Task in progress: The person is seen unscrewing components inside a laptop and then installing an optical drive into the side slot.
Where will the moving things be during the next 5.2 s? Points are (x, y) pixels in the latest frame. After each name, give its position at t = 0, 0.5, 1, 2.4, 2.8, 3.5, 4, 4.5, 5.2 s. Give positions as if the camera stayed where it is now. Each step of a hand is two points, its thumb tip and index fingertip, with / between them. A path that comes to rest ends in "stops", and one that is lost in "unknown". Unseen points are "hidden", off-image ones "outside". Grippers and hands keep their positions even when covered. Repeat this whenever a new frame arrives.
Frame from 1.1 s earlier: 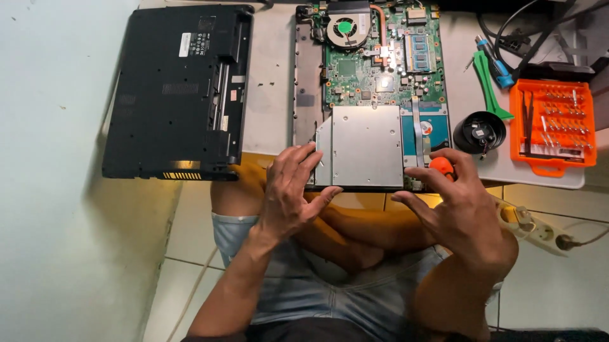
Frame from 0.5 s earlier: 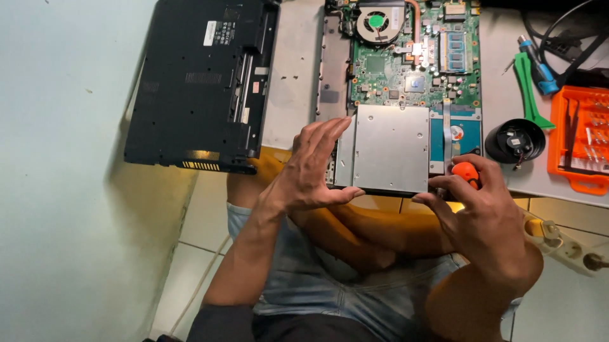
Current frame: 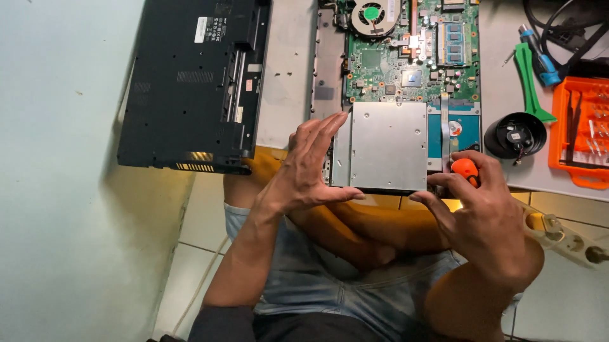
silver optical drive: (383, 146) (384, 150) (384, 155) (396, 166) (383, 159) (399, 162) (395, 159) stops
orange-handled screwdriver: (464, 171) (465, 172) (463, 174) (540, 222) (480, 222) (478, 214) (464, 212) (464, 213) (458, 213)
left hand: (362, 198)/(344, 117) (365, 197)/(348, 125) (365, 201)/(351, 127) (352, 166)/(353, 134) (343, 155)/(318, 112) (361, 159)/(337, 119) (354, 151)/(331, 117) stops
right hand: (416, 196)/(435, 181) (418, 199)/(433, 184) (417, 209)/(434, 193) (476, 195)/(588, 219) (441, 218)/(476, 160) (437, 207)/(476, 157) (429, 212)/(470, 150) stops

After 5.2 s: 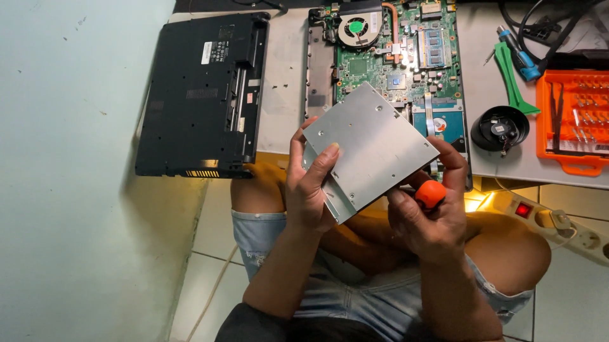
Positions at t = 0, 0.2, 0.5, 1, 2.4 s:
silver optical drive: (367, 150) (364, 152) (359, 154) (343, 164) (372, 210)
left hand: (330, 147)/(310, 119) (325, 150)/(304, 119) (321, 155)/(299, 121) (311, 175)/(287, 132) (353, 224)/(353, 209)
right hand: (398, 195)/(435, 137) (394, 204)/(433, 143) (395, 206)/(435, 143) (395, 219)/(410, 157) (400, 209)/(408, 184)

